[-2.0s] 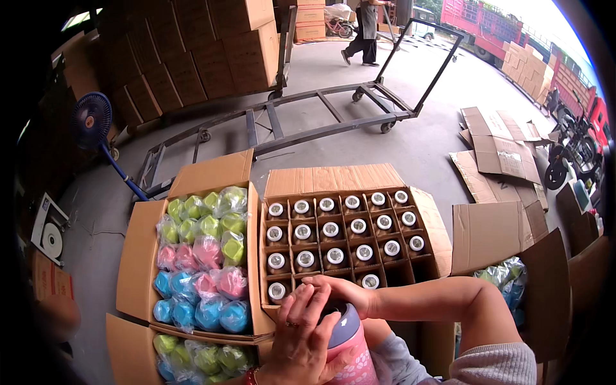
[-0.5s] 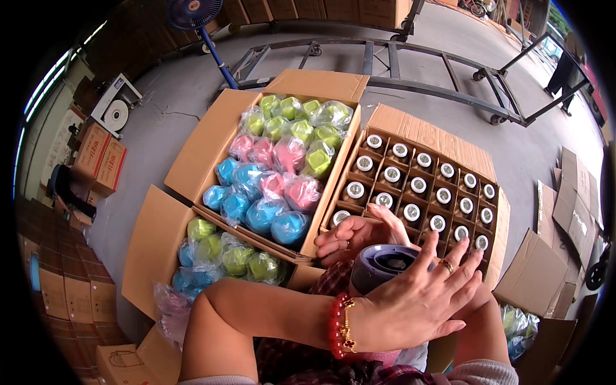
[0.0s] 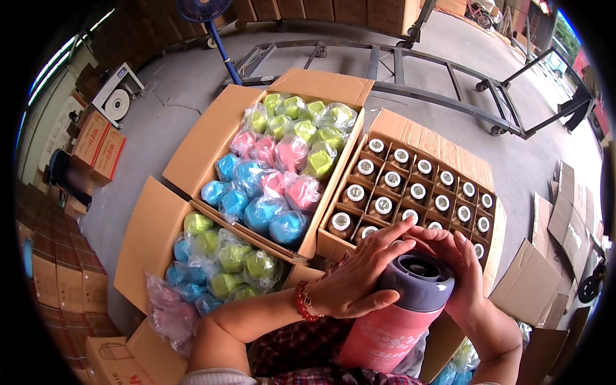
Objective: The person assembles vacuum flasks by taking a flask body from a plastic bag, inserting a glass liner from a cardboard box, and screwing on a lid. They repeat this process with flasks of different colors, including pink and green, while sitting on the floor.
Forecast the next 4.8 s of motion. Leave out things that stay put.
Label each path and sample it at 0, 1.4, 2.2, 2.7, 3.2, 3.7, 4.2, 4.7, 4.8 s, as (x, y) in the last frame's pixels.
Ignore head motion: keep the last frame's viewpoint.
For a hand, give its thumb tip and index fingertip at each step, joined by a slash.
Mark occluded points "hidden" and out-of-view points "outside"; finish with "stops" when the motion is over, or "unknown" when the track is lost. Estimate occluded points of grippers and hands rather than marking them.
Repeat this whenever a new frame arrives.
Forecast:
purple screw cap of the pink flask: (418, 280) (419, 273) (342, 181) (354, 184) (340, 155) (354, 173) (339, 172) (356, 198) (363, 202)
silvery glass liner: (460, 259) (460, 259) (421, 262) (459, 232) (409, 176) (417, 208) (411, 231) (392, 286) (394, 285)
left hand: (396, 300)/(415, 240) (441, 323)/(469, 232) (337, 193)/(359, 190) (367, 200)/(393, 204) (371, 150)/(410, 146) (377, 185)/(409, 176) (350, 188)/(384, 184) (341, 211)/(352, 194) (345, 215)/(351, 194)
right hand: (457, 235)/(420, 239) (411, 198)/(387, 201) (421, 270)/(423, 261) (462, 238)/(470, 225) (426, 255)/(402, 242) (452, 153)/(445, 146) (437, 189)/(424, 169) (403, 294)/(391, 272) (395, 277)/(396, 252)

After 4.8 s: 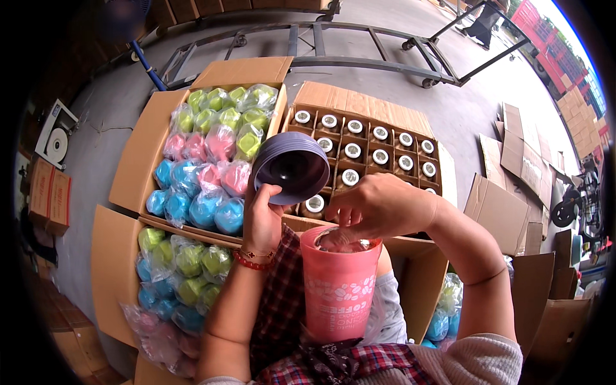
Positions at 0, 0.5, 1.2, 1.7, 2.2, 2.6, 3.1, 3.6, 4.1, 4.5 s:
pink flask body: (340, 287) (343, 290) (335, 296) (332, 292) (328, 287) (320, 285) (331, 286) (341, 286) (337, 283) (345, 292)
purple screw cap of the pink flask: (291, 168) (346, 220) (333, 233) (324, 227) (314, 227) (310, 227) (330, 228) (339, 229) (345, 226) (373, 225)
left hand: (275, 185)/(277, 164) (323, 218)/(333, 198) (302, 228)/(320, 206) (288, 211)/(300, 214) (276, 204)/(300, 202) (273, 204)/(286, 199) (297, 225)/(314, 222) (307, 221)/(323, 218) (310, 219)/(324, 220) (362, 235)/(367, 222)
right hand: (339, 232)/(334, 209) (382, 222)/(358, 209) (354, 239)/(343, 224) (341, 226)/(358, 213) (340, 208)/(346, 203) (360, 211)/(351, 223) (362, 209)/(344, 209) (384, 198)/(361, 210) (413, 190)/(382, 208) (395, 178)/(357, 200)

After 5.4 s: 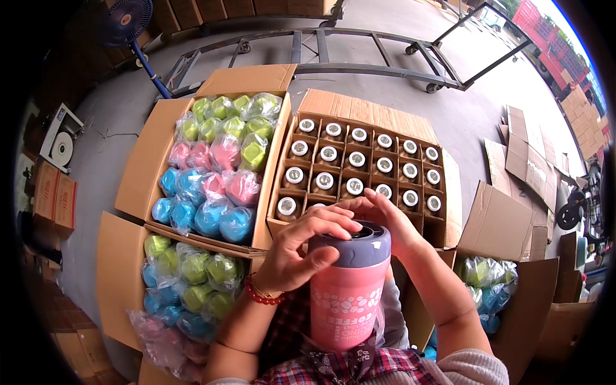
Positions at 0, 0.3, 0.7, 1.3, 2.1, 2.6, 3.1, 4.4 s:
pink flask body: (346, 301) (337, 308) outside outside (342, 336) (337, 325) (301, 289) (372, 173)
purple screw cap of the pink flask: (350, 244) (347, 255) (389, 359) (395, 378) (343, 297) (315, 290) (264, 230) (323, 167)
clear plastic bag of the pink flask: (373, 337) (373, 337) (373, 337) (358, 356) (334, 382) (335, 316) (299, 285) (369, 176)
left hand: (340, 256)/(350, 238) (325, 261)/(339, 250) (383, 341)/(368, 337) (406, 343)/(392, 348) (268, 265)/(305, 290) (256, 258)/(274, 257) (225, 236)/(253, 223) (253, 181)/(249, 180)
right hand: (366, 190)/(339, 209) (356, 226)/(334, 235) (425, 354)/(403, 360) (415, 370)/(413, 362) (332, 365)/(328, 356) (378, 261)/(391, 251) (337, 329)/(335, 296) (393, 206)/(397, 194)

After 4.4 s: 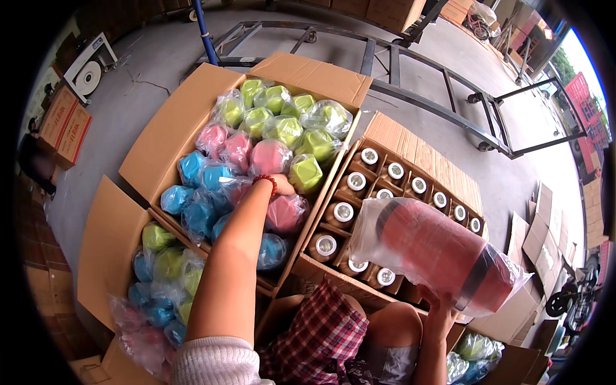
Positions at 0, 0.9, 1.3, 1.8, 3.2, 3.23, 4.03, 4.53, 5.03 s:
pink flask body: (443, 255) (321, 146) (298, 175) stops
green flask body: (305, 173) (164, 190) (161, 250) (257, 292) outside outside outside outside outside
purple screw cap of the green flask: hidden (231, 183) (228, 227) (324, 202) (424, 357) (421, 357) (436, 367) (442, 356) (429, 349)
clear plastic bag of the pink flask: (435, 253) (317, 148) (298, 175) stops
clear plastic bag of the green flask: (305, 173) (167, 190) (166, 251) (259, 287) outside stops
left hand: (291, 195)/(285, 191) (152, 219)/(150, 209) (151, 279)/(153, 268) (238, 307)/(236, 285) (402, 381)/(419, 310) (402, 381)/(417, 304) (375, 322)/(397, 293) outside outside/(477, 335)
right hand: (445, 290)/(450, 276) (343, 165)/(339, 162) (325, 181)/(325, 172) (355, 187)/(338, 193) (465, 320)/(434, 346) (464, 319)/(434, 345) (506, 356)/(481, 347) (447, 280)/(399, 281) (432, 273)/(390, 279)

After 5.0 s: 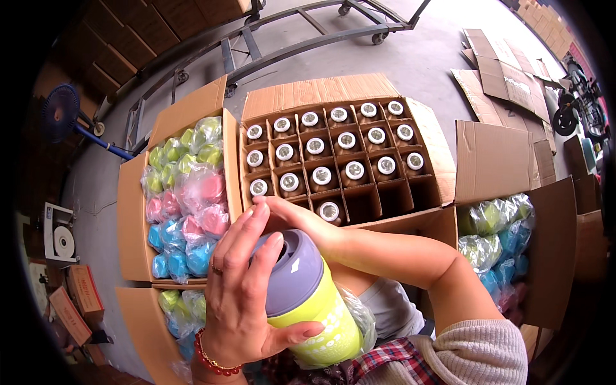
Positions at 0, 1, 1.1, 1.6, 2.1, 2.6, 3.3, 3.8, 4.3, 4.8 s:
green flask body: (320, 325) (304, 318) (304, 318) (304, 318) (304, 318) (304, 318) (304, 318) (307, 322) (310, 325) (312, 326)
purple screw cap of the green flask: (286, 269) (195, 216) (190, 221) (213, 221) (189, 196) (193, 189) (217, 204) (274, 256) (280, 271) (286, 275)
silvery glass liner: (329, 213) (329, 213) (325, 213) (312, 203) (196, 229) (256, 202) (278, 292) (289, 286) hidden hidden
left hand: (324, 324)/(277, 236) (181, 225)/(194, 210) (194, 236)/(207, 219) (237, 225)/(255, 212) (204, 177)/(228, 151) (209, 184)/(237, 157) (215, 225)/(216, 202) (225, 253)/(256, 229) (239, 278)/(263, 253) (246, 280)/(266, 254)
right hand: (261, 197)/(234, 223) (316, 211)/(313, 199) (335, 223)/(329, 214) (322, 191)/(318, 178) (286, 259)/(246, 279) (274, 95)/(275, 94) (302, 296)/(281, 266) (306, 253)/(286, 232) (324, 282)/(298, 255) (333, 275)/(303, 252)

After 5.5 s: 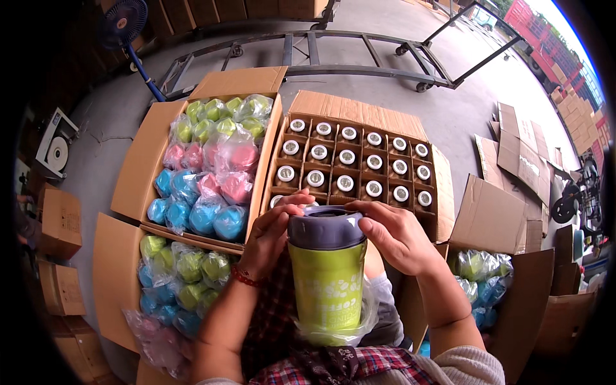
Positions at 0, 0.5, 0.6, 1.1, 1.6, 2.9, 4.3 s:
green flask body: (328, 286) (324, 291) (328, 288) (332, 286) (335, 284) (343, 289) (332, 283)
purple screw cap of the green flask: (326, 226) (331, 229) (339, 225) (334, 229) (325, 228) (352, 236) (337, 230)
left hand: (290, 216)/(307, 217) (289, 218)/(307, 211) (302, 208)/(321, 200) (297, 209)/(315, 214) (289, 209)/(298, 218) (371, 238)/(365, 226) (298, 226)/(318, 229)
right hand: (363, 218)/(351, 211) (392, 214)/(370, 213) (394, 201)/(374, 195) (375, 194)/(358, 198) (343, 192)/(333, 204) (342, 188)/(320, 191) (370, 203)/(348, 206)

